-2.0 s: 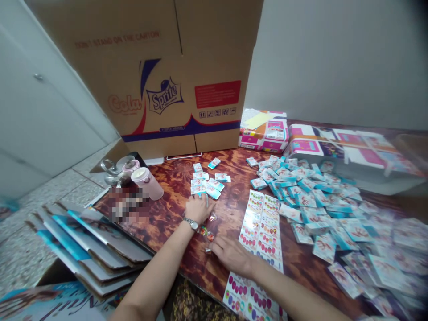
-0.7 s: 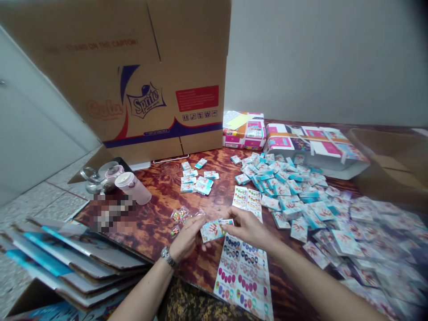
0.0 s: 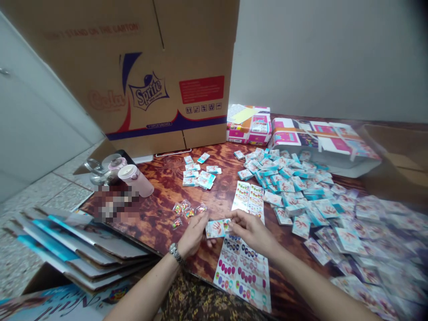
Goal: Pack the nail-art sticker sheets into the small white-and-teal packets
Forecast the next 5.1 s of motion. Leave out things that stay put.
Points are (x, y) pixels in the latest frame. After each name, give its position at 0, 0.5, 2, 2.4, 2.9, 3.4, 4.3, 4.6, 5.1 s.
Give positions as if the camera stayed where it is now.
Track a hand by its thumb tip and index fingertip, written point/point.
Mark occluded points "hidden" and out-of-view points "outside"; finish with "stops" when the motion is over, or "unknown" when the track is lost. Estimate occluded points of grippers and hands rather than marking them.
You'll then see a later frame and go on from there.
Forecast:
small white-and-teal packet: (217, 228) (223, 228) (225, 229) (233, 228) hidden hidden hidden hidden hidden
nail-art sticker sheet: hidden hidden hidden hidden (239, 222) (242, 225) (242, 224) (237, 235) (235, 234)
left hand: (211, 213)/(216, 221) (219, 235)/(224, 216) (221, 234)/(225, 215) (226, 233)/(229, 211) (227, 237)/(232, 226) (237, 240)/(241, 228) (236, 231)/(238, 235) (236, 229)/(239, 229) (225, 226)/(227, 231)
right hand: (230, 222)/(226, 218) (229, 224)/(227, 219) (230, 223)/(224, 218) (232, 229)/(228, 215) (248, 235)/(248, 212) (251, 232)/(248, 215) (262, 226)/(249, 219) (244, 248)/(235, 248) (256, 239)/(247, 237)

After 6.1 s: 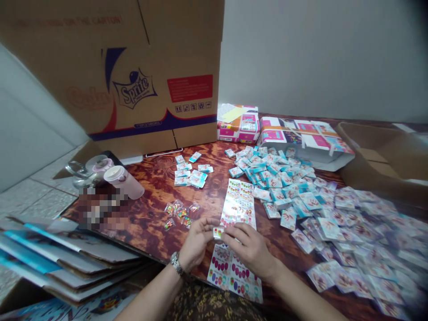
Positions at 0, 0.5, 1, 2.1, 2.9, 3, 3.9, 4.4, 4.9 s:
nail-art sticker sheet: (219, 233) (203, 223) (191, 209) hidden hidden hidden hidden hidden hidden
small white-and-teal packet: hidden hidden hidden (203, 196) (209, 224) (208, 226) (217, 226) (221, 222) (225, 225)
small clear bag of colorful nail decorations: hidden hidden hidden (222, 189) (221, 217) (219, 220) (222, 227) hidden hidden
left hand: (222, 232)/(219, 225) (200, 223)/(201, 220) (185, 227)/(188, 219) (202, 190)/(207, 191) (209, 209)/(217, 221) (211, 213)/(217, 225) (211, 233)/(217, 216) (211, 232)/(220, 213) (214, 236)/(224, 218)
right hand: (229, 239)/(220, 236) (210, 224)/(205, 224) (195, 210)/(192, 210) (228, 192)/(223, 193) (222, 221)/(220, 215) (222, 226)/(219, 218) (225, 226)/(222, 217) (221, 226)/(219, 211) (221, 227)/(218, 223)

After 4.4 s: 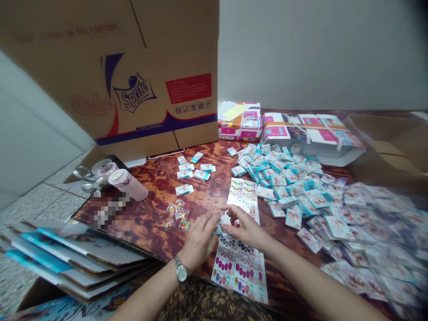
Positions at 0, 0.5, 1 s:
left hand: (213, 233)/(222, 214) (216, 237)/(226, 219) (222, 237)/(227, 227)
right hand: (223, 226)/(221, 211) (223, 228)/(220, 224) (225, 228)/(221, 225)

